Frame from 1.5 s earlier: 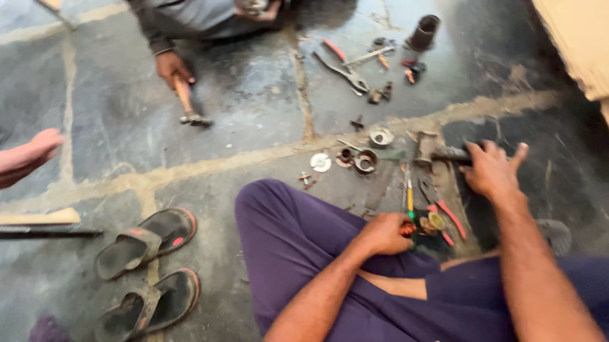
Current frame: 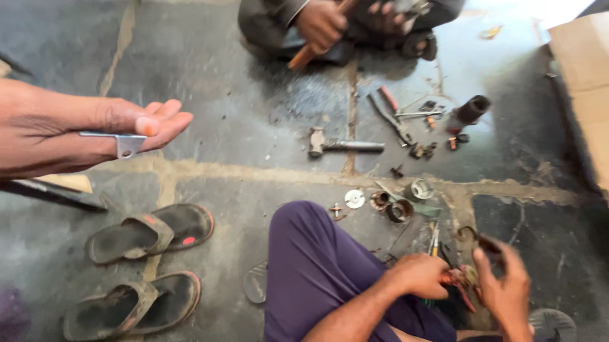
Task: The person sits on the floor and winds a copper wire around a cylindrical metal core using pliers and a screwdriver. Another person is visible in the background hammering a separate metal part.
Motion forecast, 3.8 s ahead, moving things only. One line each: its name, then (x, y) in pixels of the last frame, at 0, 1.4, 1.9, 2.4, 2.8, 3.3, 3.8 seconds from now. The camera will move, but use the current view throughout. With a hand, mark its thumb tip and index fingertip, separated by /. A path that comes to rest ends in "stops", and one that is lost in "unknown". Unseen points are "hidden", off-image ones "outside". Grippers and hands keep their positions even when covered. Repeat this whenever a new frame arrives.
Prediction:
copper wire coil: (451, 277) outside (478, 333) (474, 323) (426, 272) (404, 273) (426, 270)
yellowish metal ring core: (468, 276) (481, 251) (474, 258) (466, 266) (459, 271) (431, 268) (450, 274)
left hand: (442, 293)/(440, 281) (320, 195)/(337, 181) outside (260, 199)/(269, 183) (435, 286)/(419, 269) (412, 255)/(405, 253) (437, 266)/(440, 258)
right hand: (477, 252)/(484, 238) (469, 252)/(476, 253) unknown

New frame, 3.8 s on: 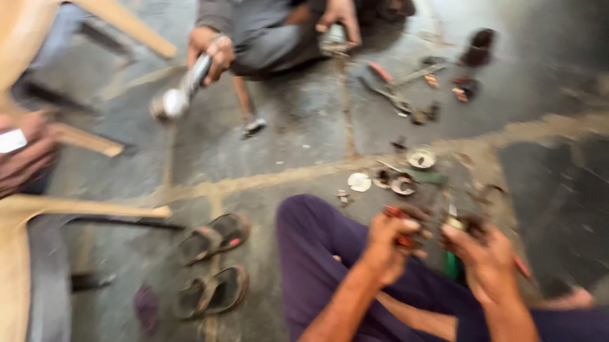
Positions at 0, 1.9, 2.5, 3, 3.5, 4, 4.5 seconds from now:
copper wire coil: (403, 228) hidden hidden (441, 253) (428, 243) (418, 237) (423, 241)
yellowish metal ring core: (462, 229) hidden hidden hidden hidden (471, 230) (478, 241)
left hand: (413, 222)/(420, 214) (93, 186)/(94, 177) outside (443, 271)/(432, 254) (446, 238)/(447, 242) (446, 241)/(429, 230) (429, 231)/(434, 224)

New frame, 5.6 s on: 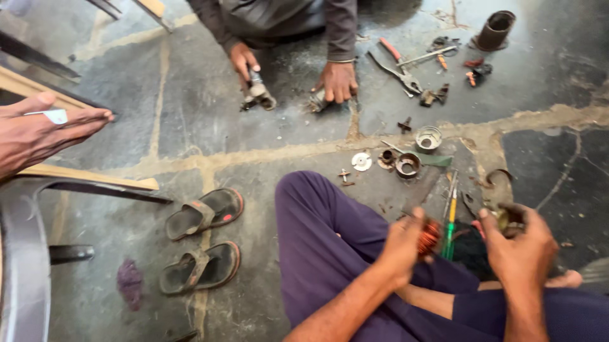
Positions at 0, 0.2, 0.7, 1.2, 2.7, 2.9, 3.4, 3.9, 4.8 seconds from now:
copper wire coil: (428, 237) (442, 244) (421, 233) (423, 223) (399, 207) (403, 216) (407, 217) (410, 218) (426, 211)
yellowish metal ring core: (506, 221) (506, 220) (494, 232) (492, 224) (512, 219) (537, 218) (554, 169) stops
left hand: (418, 210)/(435, 226) (457, 247)/(455, 241) (420, 209)/(428, 210) (422, 216)/(431, 212) (404, 204)/(406, 201) (408, 215)/(406, 211) (413, 209)/(417, 209) (409, 200)/(421, 210) (433, 217)/(432, 208)
right hand: (485, 213)/(504, 211) (490, 212)/(508, 213) (480, 213)/(490, 214) (500, 219)/(498, 212) (521, 215)/(518, 206) (532, 215)/(542, 203) (435, 235)/(439, 215) (444, 222)/(448, 215) (446, 222)/(447, 214)

